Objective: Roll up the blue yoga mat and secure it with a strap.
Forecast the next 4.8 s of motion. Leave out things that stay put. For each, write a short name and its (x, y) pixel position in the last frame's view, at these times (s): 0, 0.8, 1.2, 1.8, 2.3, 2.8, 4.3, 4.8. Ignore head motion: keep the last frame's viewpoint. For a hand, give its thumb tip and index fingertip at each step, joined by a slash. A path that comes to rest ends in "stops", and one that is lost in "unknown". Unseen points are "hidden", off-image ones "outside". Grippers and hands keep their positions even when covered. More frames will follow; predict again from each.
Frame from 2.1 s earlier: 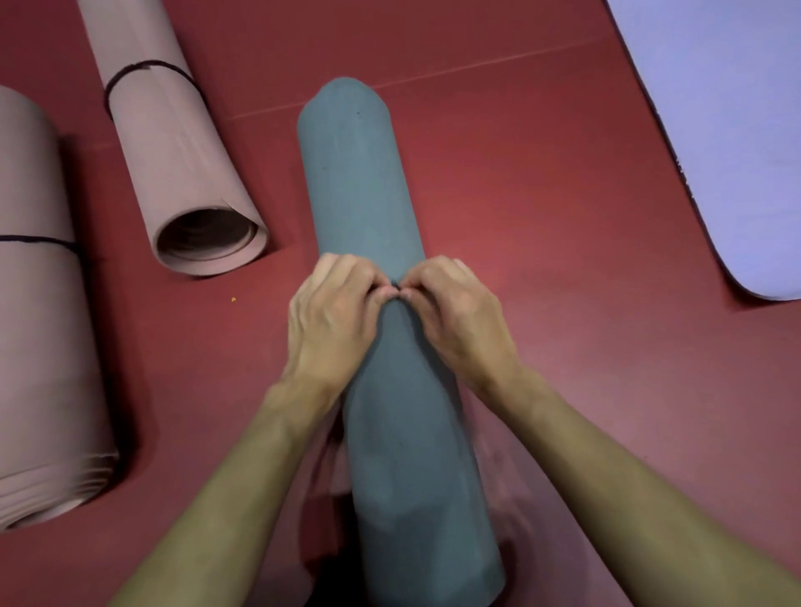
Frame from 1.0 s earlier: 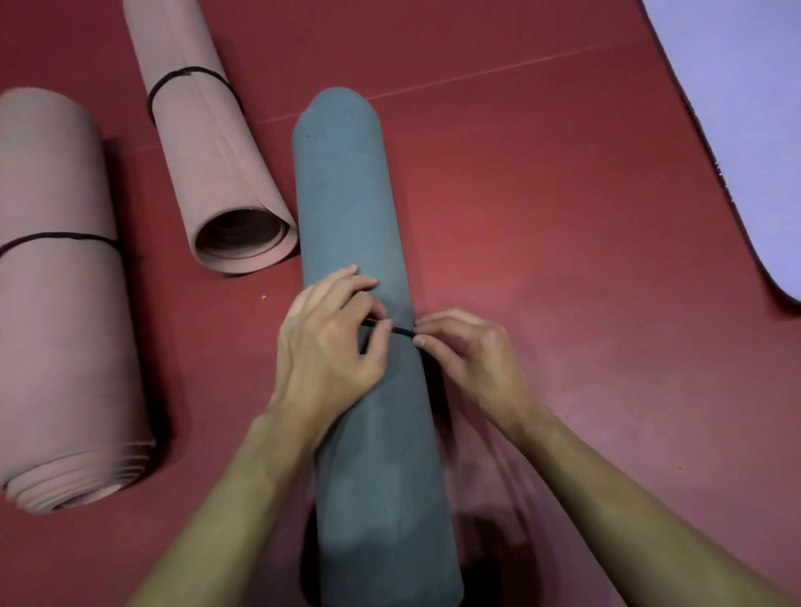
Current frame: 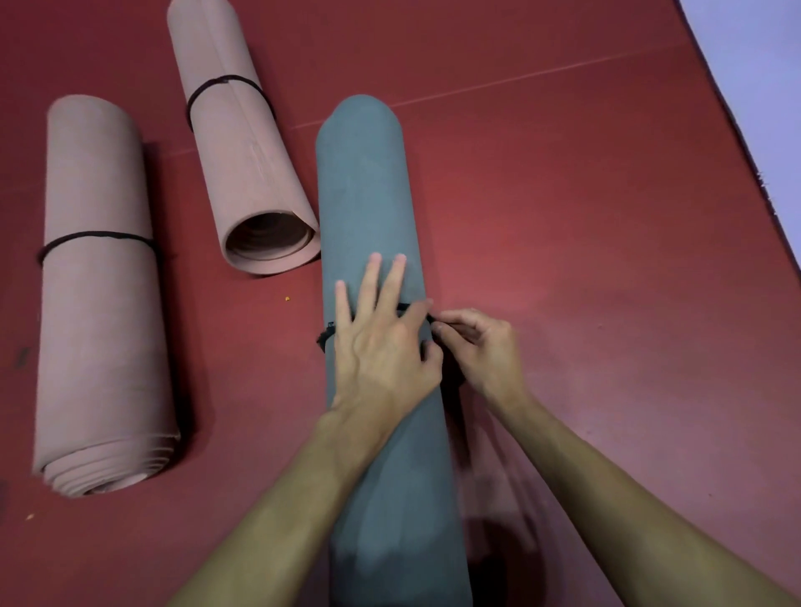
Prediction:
blue yoga mat: (386, 344) (398, 341) (402, 352) (400, 350) (400, 340) (403, 342) (425, 334) (436, 328)
black elastic strap: (403, 308) (396, 301) (398, 340) (423, 336) (412, 298) (416, 304) (396, 312) (423, 297)
left hand: (429, 345)/(424, 309) (424, 334)/(379, 258) (400, 343)/(402, 310) (394, 330)/(394, 333) (396, 308)/(391, 300) (364, 313)/(371, 315) (343, 329)/(349, 327) (370, 357)/(384, 342)
right hand: (438, 327)/(430, 317) (434, 325)/(435, 306) (414, 340)/(408, 326) (444, 341)/(441, 330) (435, 300)/(426, 291) (454, 313)/(449, 317) (416, 319)/(417, 296) (404, 392)/(465, 280)

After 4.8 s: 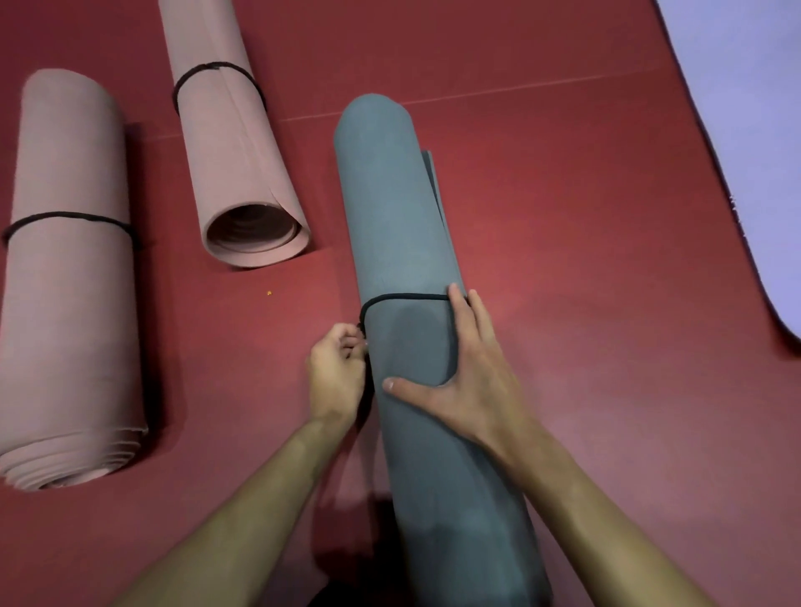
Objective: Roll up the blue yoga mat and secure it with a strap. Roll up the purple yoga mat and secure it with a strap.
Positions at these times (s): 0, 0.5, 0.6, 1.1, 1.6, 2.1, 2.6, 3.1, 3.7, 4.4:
blue yoga mat: (419, 328) (389, 280) (379, 277) (339, 274) stops
black elastic strap: (408, 297) (383, 224) (362, 235) stops
purple yoga mat: (748, 131) (748, 131) (748, 131) (748, 131) (748, 131) (748, 131) (748, 131) outside outside outside
left hand: (352, 353)/(367, 339) (341, 274)/(340, 257) (364, 277)/(357, 248) (567, 336)/(561, 295) outside outside outside (661, 348)/(662, 341) (490, 367)/(489, 357) (560, 424)/(552, 431)
right hand: (385, 389)/(451, 281) (374, 303)/(434, 228) (367, 300)/(415, 229) (532, 344)/(535, 308) (761, 546)/(763, 514) (757, 378)/(768, 354) outside (703, 360)/(710, 390) (642, 408)/(634, 407) (614, 444)/(602, 447)

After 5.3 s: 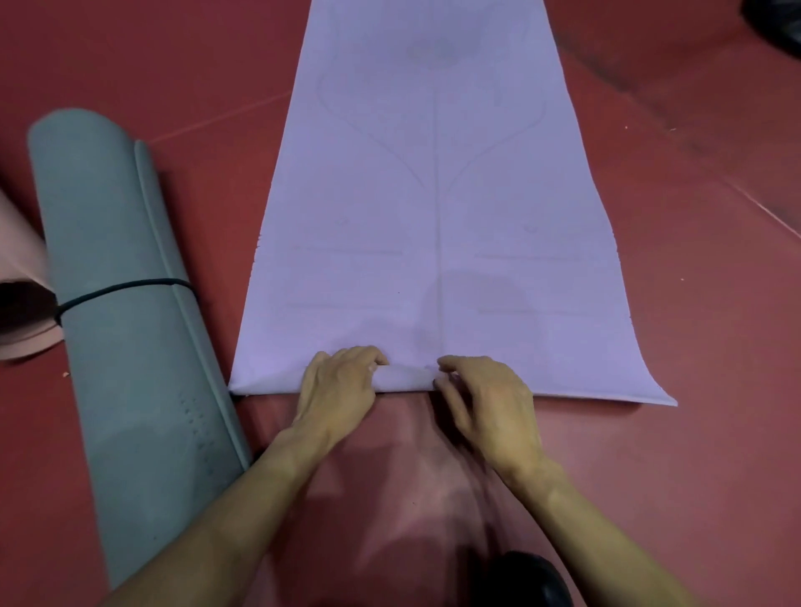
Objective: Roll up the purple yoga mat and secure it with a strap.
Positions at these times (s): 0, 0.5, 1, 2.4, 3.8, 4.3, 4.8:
purple yoga mat: (436, 200) (440, 203) (438, 201) (444, 215) (445, 208) stops
left hand: (362, 358)/(381, 361) (389, 381)/(388, 354) (361, 353)/(387, 317) (407, 346)/(401, 348) (389, 322)/(380, 302) (385, 321)/(375, 297) (349, 314)/(330, 327)
right hand: (446, 376)/(444, 367) (455, 363)/(446, 353) (449, 348)/(460, 324) (477, 351)/(479, 347) (473, 344)/(483, 314) (523, 338)/(547, 334) (522, 331)/(541, 330)

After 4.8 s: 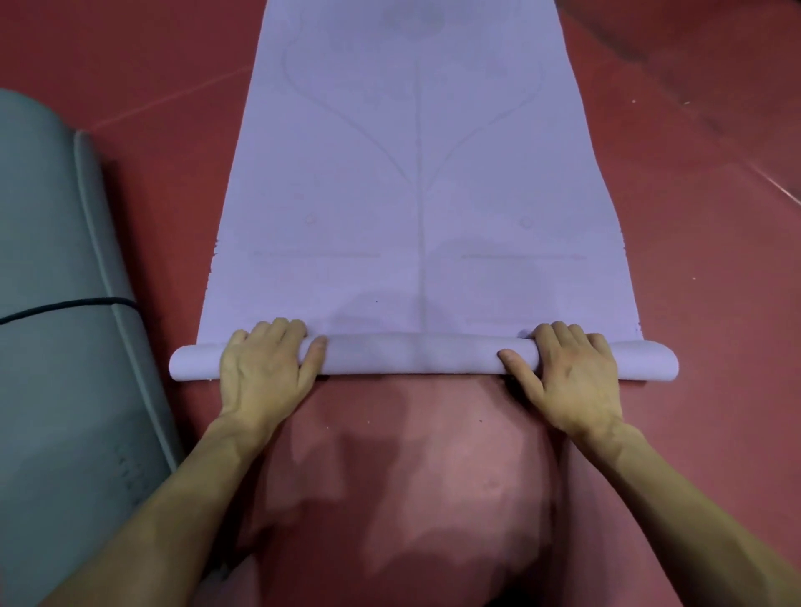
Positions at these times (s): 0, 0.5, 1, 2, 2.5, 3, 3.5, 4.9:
purple yoga mat: (421, 200) (421, 203) (423, 197) (427, 188) (434, 180) (424, 165) (423, 178) (429, 151)
left hand: (311, 331)/(291, 345) (305, 311)/(296, 278) (328, 296)/(324, 278) (337, 281)/(320, 244) (320, 271)/(313, 249) (323, 267)/(307, 243) (328, 272)/(312, 241) (372, 247)/(356, 246)
right hand: (511, 346)/(534, 342) (510, 335)/(531, 302) (506, 316)/(520, 288) (483, 297)/(503, 281) (488, 292)/(512, 293) (483, 286)/(512, 296) (491, 294)/(522, 268) (490, 256)/(514, 237)

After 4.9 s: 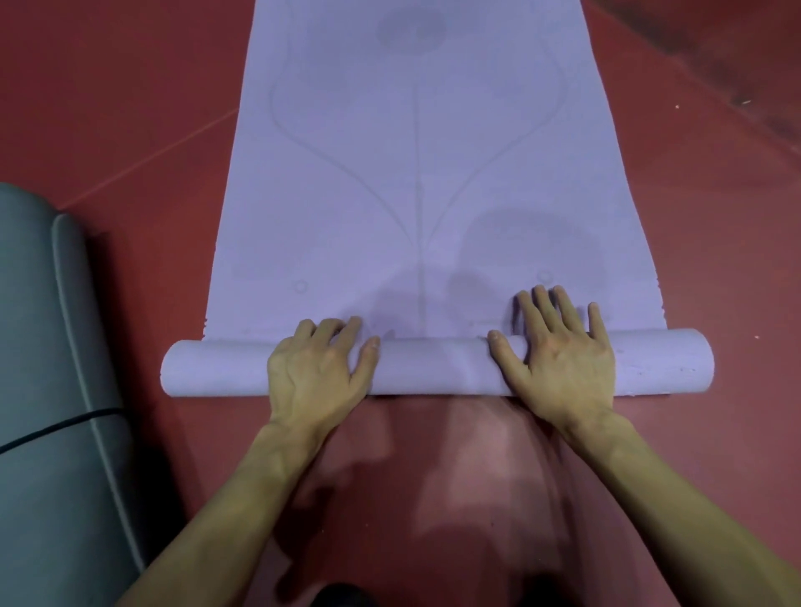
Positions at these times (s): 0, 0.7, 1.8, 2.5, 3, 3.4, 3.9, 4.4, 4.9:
purple yoga mat: (423, 213) (423, 208) (422, 199) (418, 183) (420, 183) (427, 222) (430, 244) (433, 260) (435, 269)
left hand: (362, 330)/(348, 321) (319, 347)/(293, 328) (332, 333)/(321, 305) (404, 328)/(378, 274) (400, 341)/(385, 272) (403, 405)/(398, 336) (413, 448)/(400, 350) (412, 457)/(414, 407) (426, 456)/(422, 391)
right hand: (499, 332)/(529, 298) (499, 334)/(530, 301) (473, 333)/(493, 311) (471, 295)/(492, 281) (456, 328)/(455, 276) (464, 410)/(465, 348) (455, 437)/(464, 376) (459, 471)/(465, 412) (462, 483)/(464, 409)

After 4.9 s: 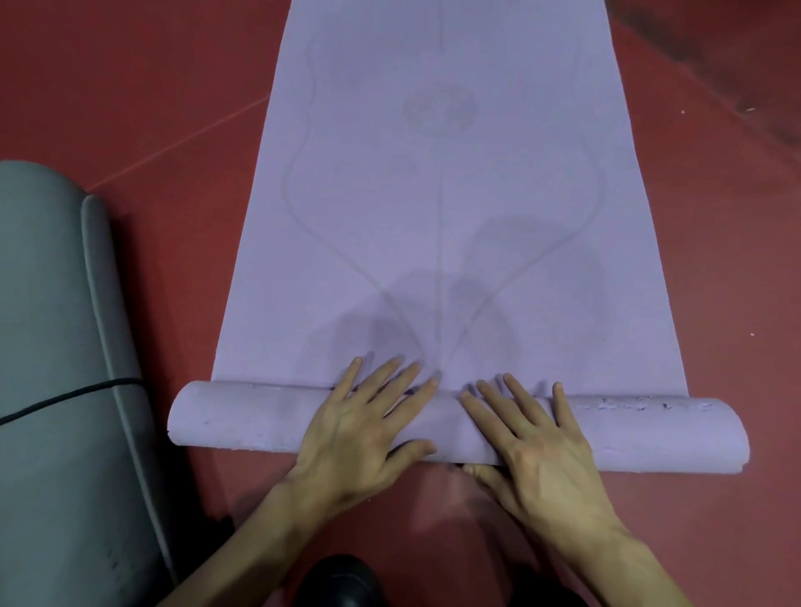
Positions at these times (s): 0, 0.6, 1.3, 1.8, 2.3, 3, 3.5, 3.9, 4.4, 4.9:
purple yoga mat: (444, 257) (443, 249) (440, 236) (435, 238) (436, 239) (436, 246) (437, 246) (436, 243) (436, 244) (434, 237)
left hand: (430, 433)/(428, 372) (427, 378)/(433, 344) (404, 360)/(393, 336) (401, 363)/(393, 339) (402, 374)/(390, 346) (404, 410)/(389, 372) (404, 404)/(387, 366) (407, 399)/(391, 369) (409, 398)/(396, 362) (433, 419)/(410, 370)
right hand: (463, 460)/(468, 391) (448, 399)/(476, 359) (517, 388)/(553, 345) (616, 429)/(644, 368) (621, 432)/(654, 365) (591, 460)/(614, 382) (608, 426)/(637, 413) (617, 441)/(630, 389) (625, 437)/(648, 388) (625, 425)/(637, 394)

